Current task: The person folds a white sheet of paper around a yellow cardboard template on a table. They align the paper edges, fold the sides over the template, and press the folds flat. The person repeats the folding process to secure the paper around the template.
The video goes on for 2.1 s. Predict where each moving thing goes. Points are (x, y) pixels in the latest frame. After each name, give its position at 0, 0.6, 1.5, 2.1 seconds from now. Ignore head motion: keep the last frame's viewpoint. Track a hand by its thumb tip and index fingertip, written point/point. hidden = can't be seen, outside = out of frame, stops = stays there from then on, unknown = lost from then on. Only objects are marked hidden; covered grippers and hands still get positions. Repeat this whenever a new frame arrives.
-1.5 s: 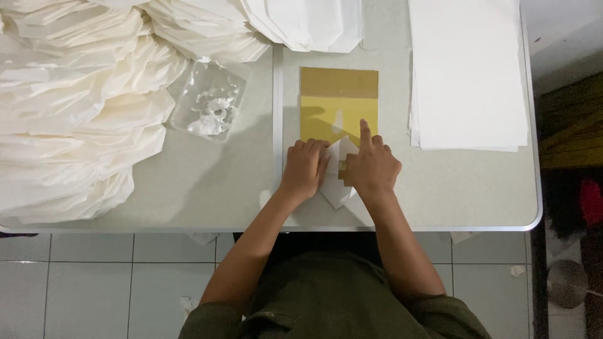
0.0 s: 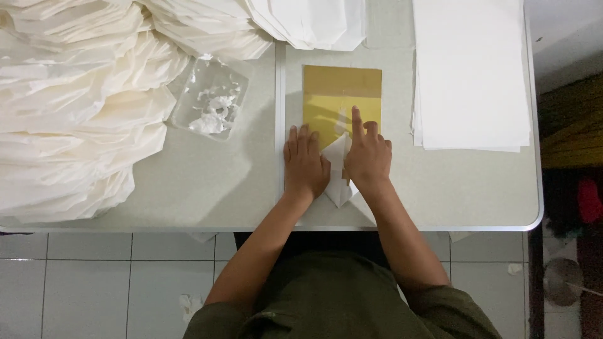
right hand: (361, 152)/(355, 111) (347, 136)/(348, 112) (348, 133)/(337, 108) (333, 120)/(327, 103)

